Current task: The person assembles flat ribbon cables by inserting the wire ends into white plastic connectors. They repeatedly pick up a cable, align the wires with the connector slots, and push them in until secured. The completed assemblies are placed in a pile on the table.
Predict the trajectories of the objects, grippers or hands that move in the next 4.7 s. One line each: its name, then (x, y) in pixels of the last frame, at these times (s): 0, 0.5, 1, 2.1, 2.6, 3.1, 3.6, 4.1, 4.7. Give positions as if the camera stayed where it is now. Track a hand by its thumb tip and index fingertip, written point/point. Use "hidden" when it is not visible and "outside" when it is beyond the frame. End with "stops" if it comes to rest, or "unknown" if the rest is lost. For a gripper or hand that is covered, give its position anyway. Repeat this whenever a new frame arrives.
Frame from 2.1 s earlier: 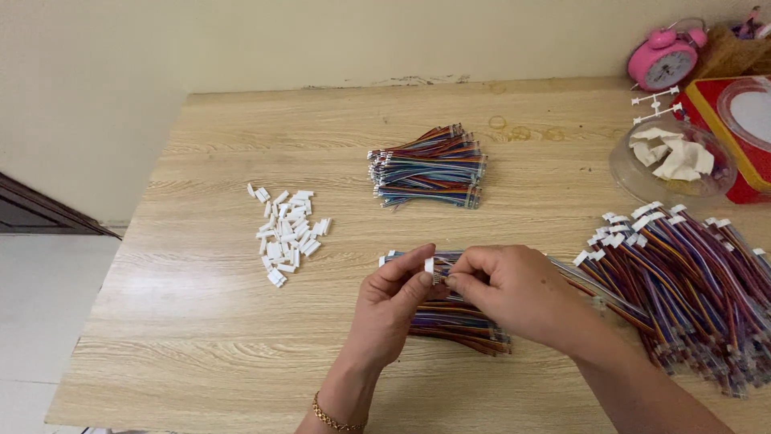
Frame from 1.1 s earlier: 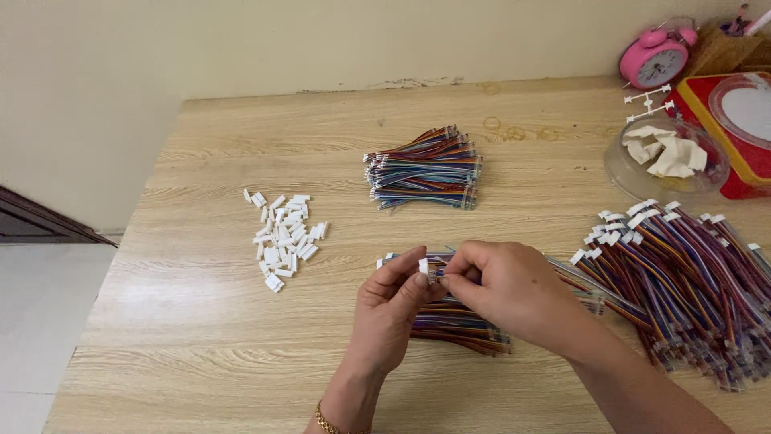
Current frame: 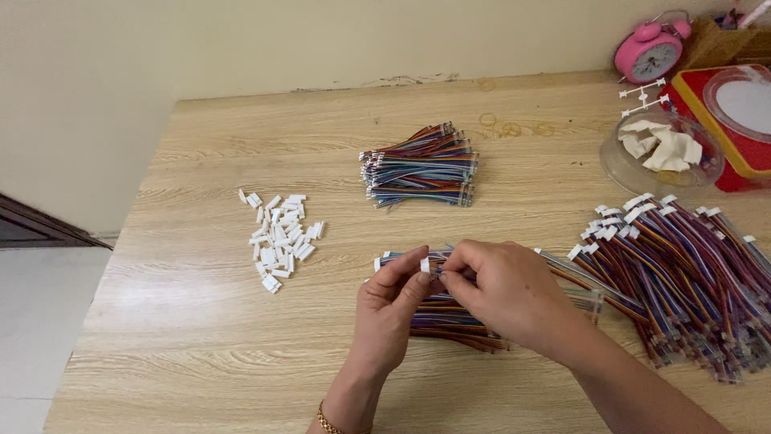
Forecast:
left hand: (422, 276)/(427, 250) (424, 274)/(430, 251) (421, 272)/(432, 263) (421, 267)/(439, 266) (420, 271)/(434, 267) (424, 272)/(435, 270) (417, 266)/(428, 261) (421, 270)/(433, 267) (426, 272)/(433, 266)
right hand: (444, 276)/(453, 269) (444, 276)/(452, 267) (443, 276)/(448, 268) (440, 275)/(451, 271) (439, 278)/(448, 273) (438, 275)/(448, 269) (438, 278)/(449, 274) (440, 281)/(453, 276) (439, 288)/(448, 289)

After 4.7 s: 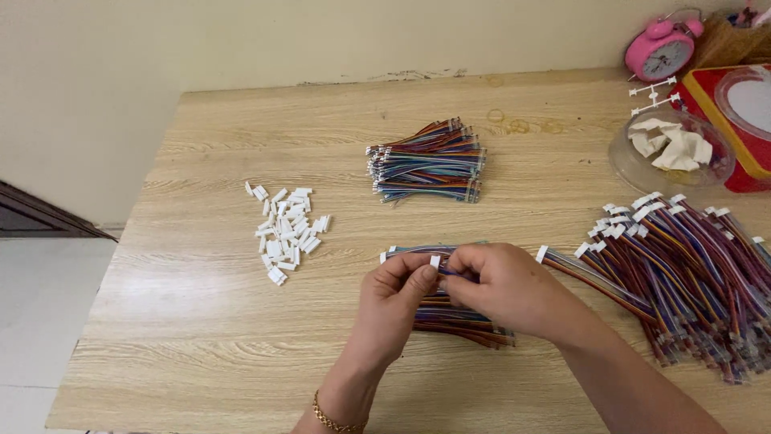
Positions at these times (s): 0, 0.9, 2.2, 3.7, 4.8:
white plastic connector: (435, 262) (430, 275) (361, 248) (379, 230) hidden
multicolored ribbon cable: (447, 268) (443, 278) (433, 250) (455, 256) (436, 261)
left hand: (433, 270)/(441, 264) (427, 280)/(433, 275) (361, 256)/(367, 245) (383, 236)/(392, 236) (413, 252)/(433, 254)
right hand: (447, 285)/(455, 287) (435, 287)/(447, 284) (494, 250)/(487, 251) (521, 259)/(518, 260) (446, 264)/(447, 267)

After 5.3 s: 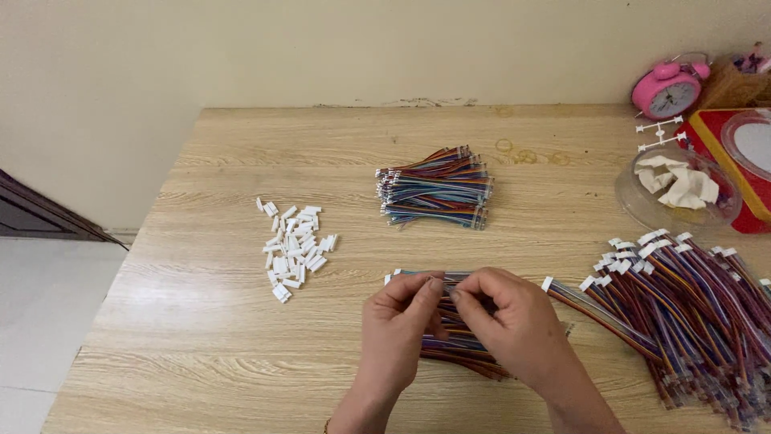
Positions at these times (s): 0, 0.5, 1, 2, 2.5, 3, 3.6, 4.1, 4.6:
white plastic connector: hidden hidden hidden (425, 308) (425, 290) (432, 296) stops
left hand: (436, 284)/(443, 280) (434, 282)/(450, 287) (433, 282)/(443, 289) (416, 278)/(420, 264) (423, 296)/(428, 300) (422, 290)/(430, 298) (425, 292)/(432, 297) (426, 292)/(432, 299) (430, 295)/(440, 298)

